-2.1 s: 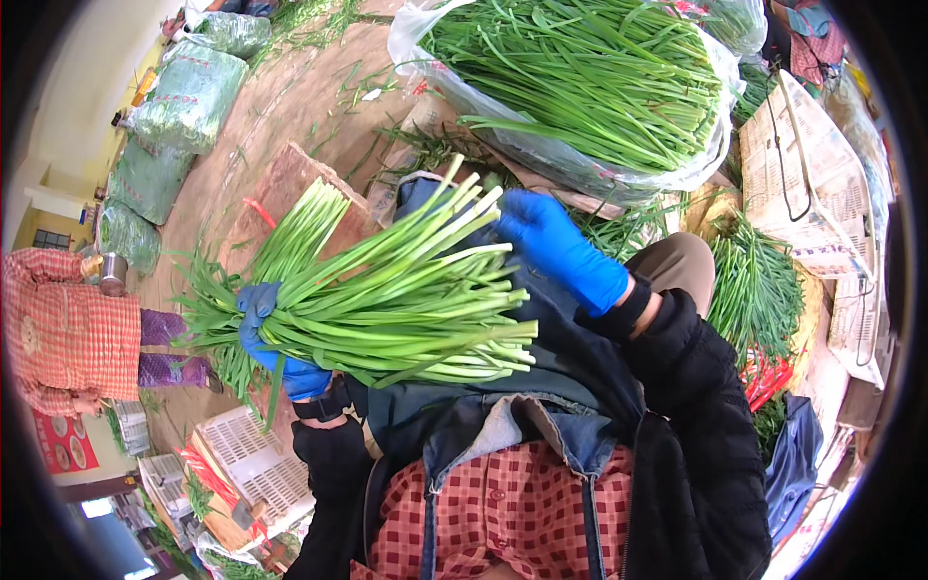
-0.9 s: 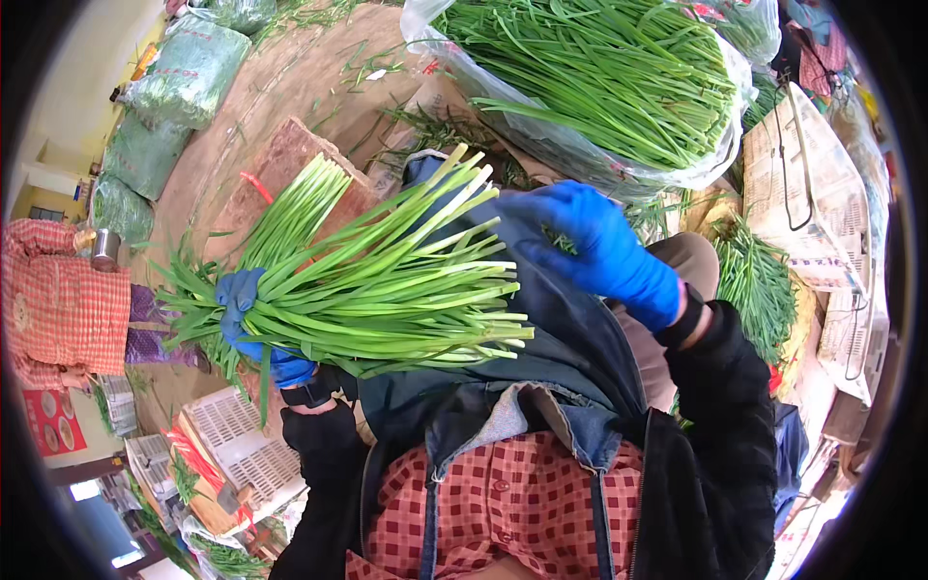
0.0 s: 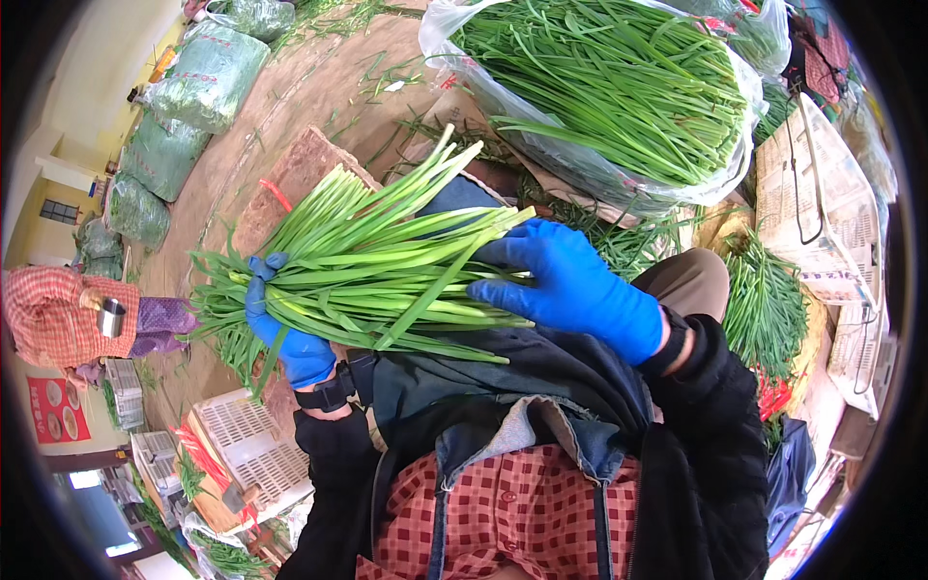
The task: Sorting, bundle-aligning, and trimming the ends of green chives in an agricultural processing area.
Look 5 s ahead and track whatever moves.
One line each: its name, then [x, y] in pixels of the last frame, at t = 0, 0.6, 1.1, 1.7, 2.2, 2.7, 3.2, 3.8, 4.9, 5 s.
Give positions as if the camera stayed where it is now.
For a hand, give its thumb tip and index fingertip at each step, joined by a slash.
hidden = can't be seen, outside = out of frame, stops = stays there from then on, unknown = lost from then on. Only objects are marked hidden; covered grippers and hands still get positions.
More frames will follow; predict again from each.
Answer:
bunch of green chives: [355, 275] [336, 279] [339, 285] [366, 285] [360, 279] [368, 273] [363, 281] [364, 273] [354, 282] [366, 281]
left hand: [256, 277]/[262, 265] [246, 277]/[242, 251] [250, 285]/[244, 270] [263, 294]/[266, 286] [260, 285]/[263, 275] [259, 278]/[267, 267] [254, 280]/[260, 271] [259, 274]/[262, 261] [263, 262]/[274, 242] [268, 264]/[279, 244]
right hand: [482, 289]/[481, 257] [486, 247]/[472, 232] [489, 237]/[471, 225] [575, 243]/[571, 221] [534, 208]/[522, 209] [484, 269]/[474, 254] [506, 239]/[492, 223] [483, 222]/[477, 216] [463, 220]/[449, 204] [501, 160]/[477, 166]

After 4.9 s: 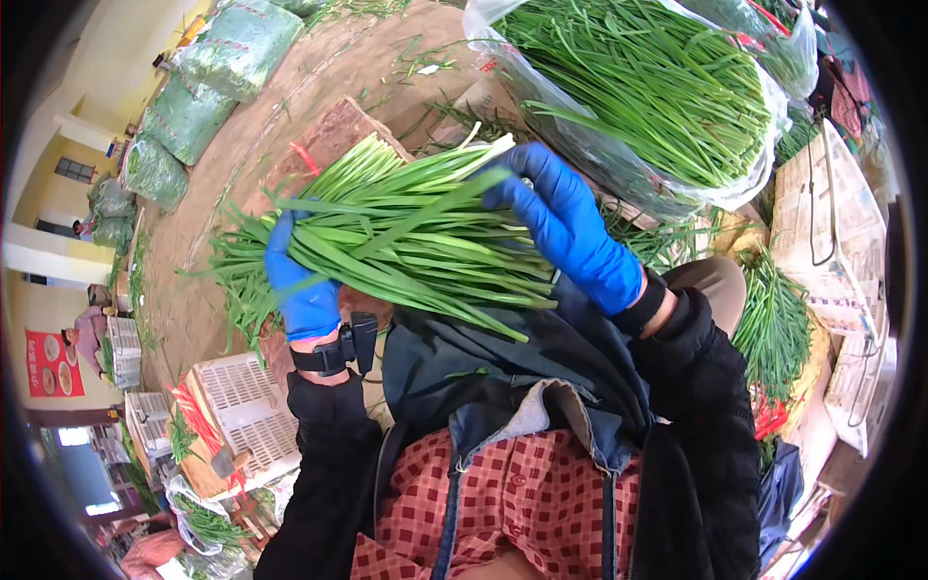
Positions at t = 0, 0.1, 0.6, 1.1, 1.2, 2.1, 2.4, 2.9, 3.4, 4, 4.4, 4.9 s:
bunch of green chives: [380, 246] [392, 247] [394, 245] [394, 212] [390, 217] [400, 211] [392, 221] [387, 224] [398, 211] [394, 217] [371, 124] [493, 96]
left hand: [291, 216]/[304, 198] [296, 220]/[309, 201] [301, 231]/[315, 217] [311, 220]/[331, 199] [306, 221]/[324, 201] [312, 214]/[326, 194] [303, 221]/[318, 203] [280, 217]/[296, 200] [290, 206]/[307, 187] [299, 212]/[314, 196] [328, 63]/[332, 33] [387, 133]/[427, 69]
right hand: [503, 188]/[489, 172] [543, 136]/[519, 140] [621, 220]/[629, 204] [533, 245]/[517, 217] [538, 234]/[525, 206] [584, 188]/[591, 197] [608, 212]/[609, 195] [574, 170]/[557, 176] [510, 215]/[515, 190] [637, 210]/[639, 203] [413, 201]/[462, 13] [521, 148]/[486, 100]

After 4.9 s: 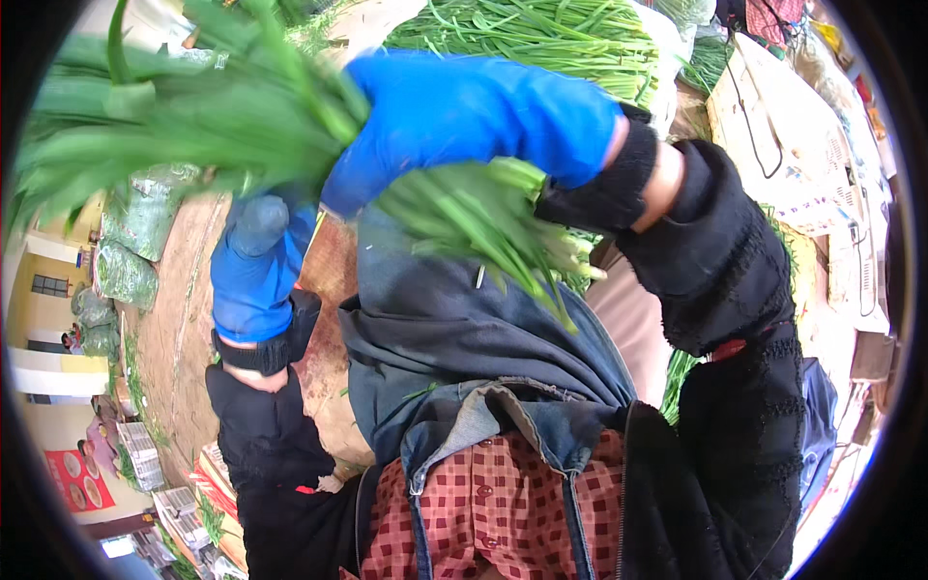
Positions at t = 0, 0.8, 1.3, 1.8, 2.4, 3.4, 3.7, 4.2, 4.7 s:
bunch of green chives: [322, 148] [295, 281] [291, 285] [295, 288] [297, 295] [291, 310] [304, 314] stops
left hand: [247, 209]/[280, 142] [223, 262]/[221, 229] [234, 265]/[224, 240] [237, 272]/[229, 233] [244, 278]/[236, 246] [239, 298]/[227, 268] [234, 305]/[226, 272] [251, 290]/[244, 263] [250, 295]/[244, 273]
right hand: [342, 183]/[320, 153] [439, 178]/[426, 175] [424, 229]/[413, 214] [403, 236]/[395, 219] [412, 169]/[402, 176] [414, 228]/[417, 214] [554, 195]/[553, 178] [400, 217]/[393, 206] [488, 167]/[490, 163]

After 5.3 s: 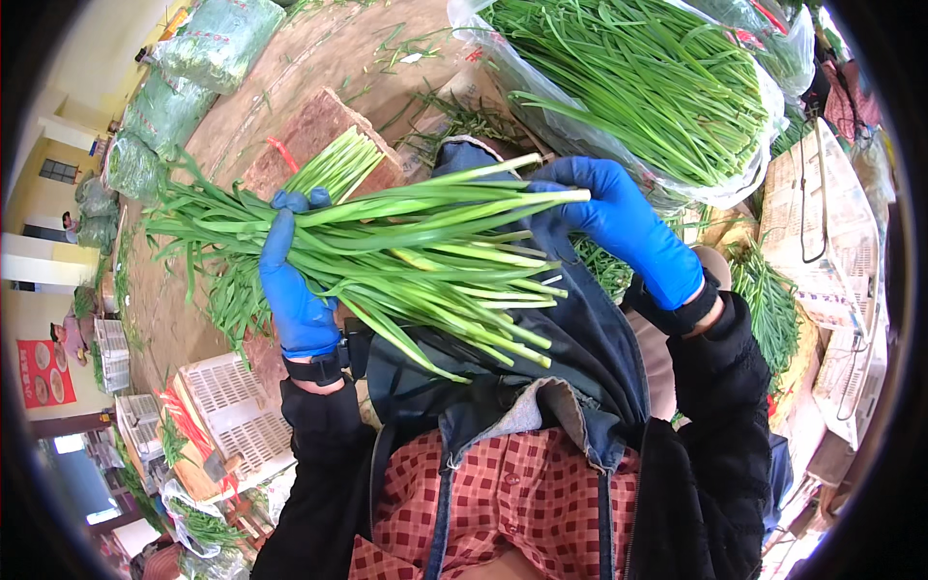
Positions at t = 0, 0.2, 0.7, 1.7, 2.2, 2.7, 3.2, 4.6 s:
bunch of green chives: [360, 254] [354, 248] [355, 232] [356, 232] [344, 245] [346, 251] [341, 250] [330, 274]
left hand: [282, 213]/[288, 195] [282, 208]/[290, 197] [283, 198]/[295, 175] [254, 204]/[261, 193] [236, 225]/[238, 211] [237, 233]/[238, 227] [233, 227]/[237, 225] [213, 236]/[209, 236]
right hand: [537, 187]/[524, 176] [599, 170]/[584, 148] [476, 224]/[466, 194] [523, 313]/[498, 268] [558, 234]/[550, 205] [513, 255]/[511, 253] [519, 247]/[510, 218] [608, 217]/[613, 204]

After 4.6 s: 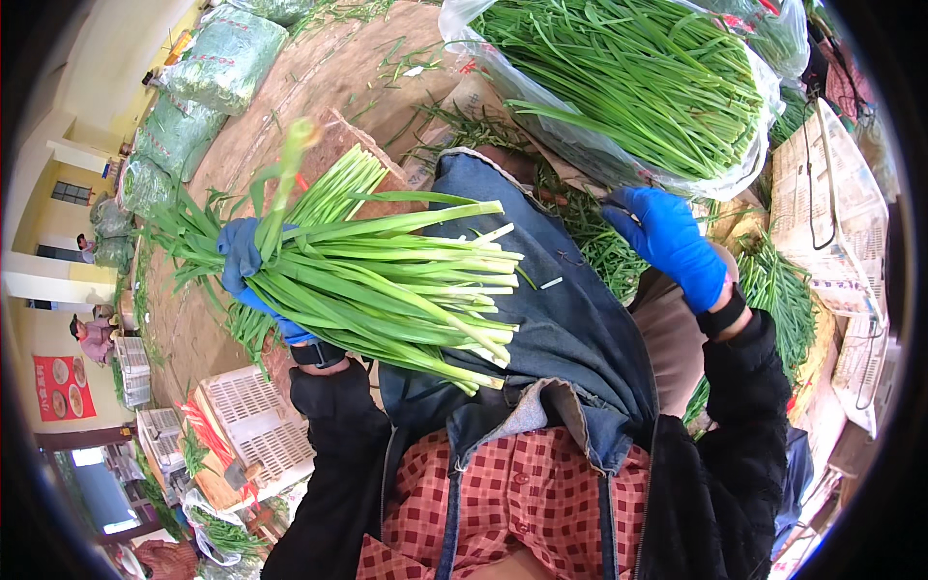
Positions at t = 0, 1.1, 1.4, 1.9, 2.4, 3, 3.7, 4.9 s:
bunch of green chives: [341, 283] [372, 214] [369, 214] [373, 213] [362, 217] [340, 207] [340, 207] [209, 167]
left hand: [230, 251]/[226, 251] [277, 194]/[285, 179] [283, 197]/[292, 180] [281, 205]/[289, 184] [284, 210]/[300, 196] [265, 221]/[276, 201] [254, 213]/[262, 192] [371, 110]/[361, 71]
right hand: [607, 215]/[613, 201] [538, 194]/[528, 192] [567, 184]/[563, 186] [562, 219]/[562, 180] [580, 183]/[576, 188] [515, 207]/[504, 179] [498, 257]/[465, 207] [492, 28]/[385, 86]

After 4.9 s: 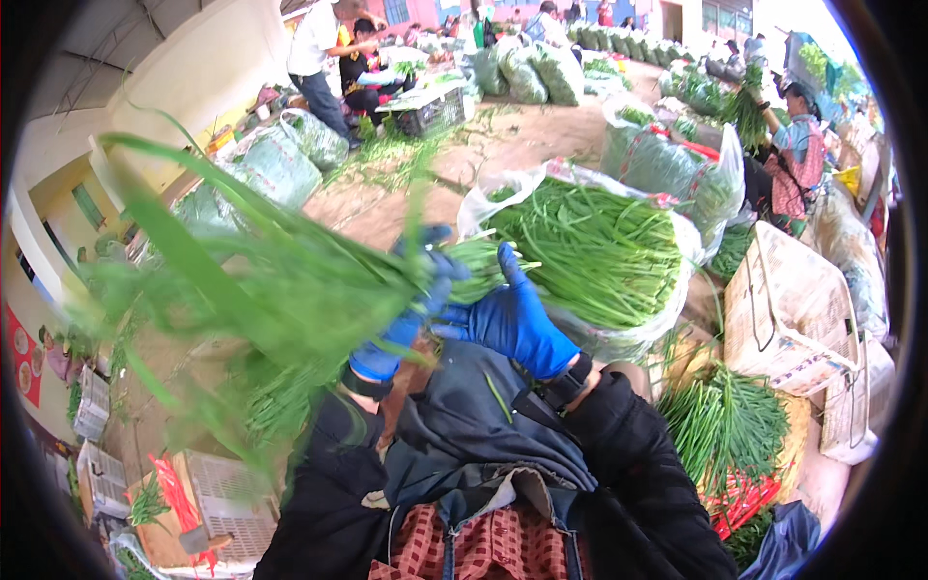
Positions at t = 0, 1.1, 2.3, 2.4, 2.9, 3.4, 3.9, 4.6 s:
bunch of green chives: [326, 283] [421, 407] [393, 425] [387, 426] [375, 428] [393, 428] [396, 424] [403, 434]
left hand: [433, 283]/[431, 262] [341, 391]/[384, 353] [356, 398]/[356, 357] [349, 402]/[354, 357] [338, 411]/[348, 358] [345, 401]/[357, 357] [383, 393]/[381, 357] [369, 416]/[381, 402]
right hand: [492, 245]/[433, 270] [455, 441]/[420, 420] [380, 409]/[377, 390] [375, 416]/[374, 391] [376, 434]/[385, 415] [468, 293]/[468, 288] [306, 410]/[329, 396] [364, 371]/[352, 364]

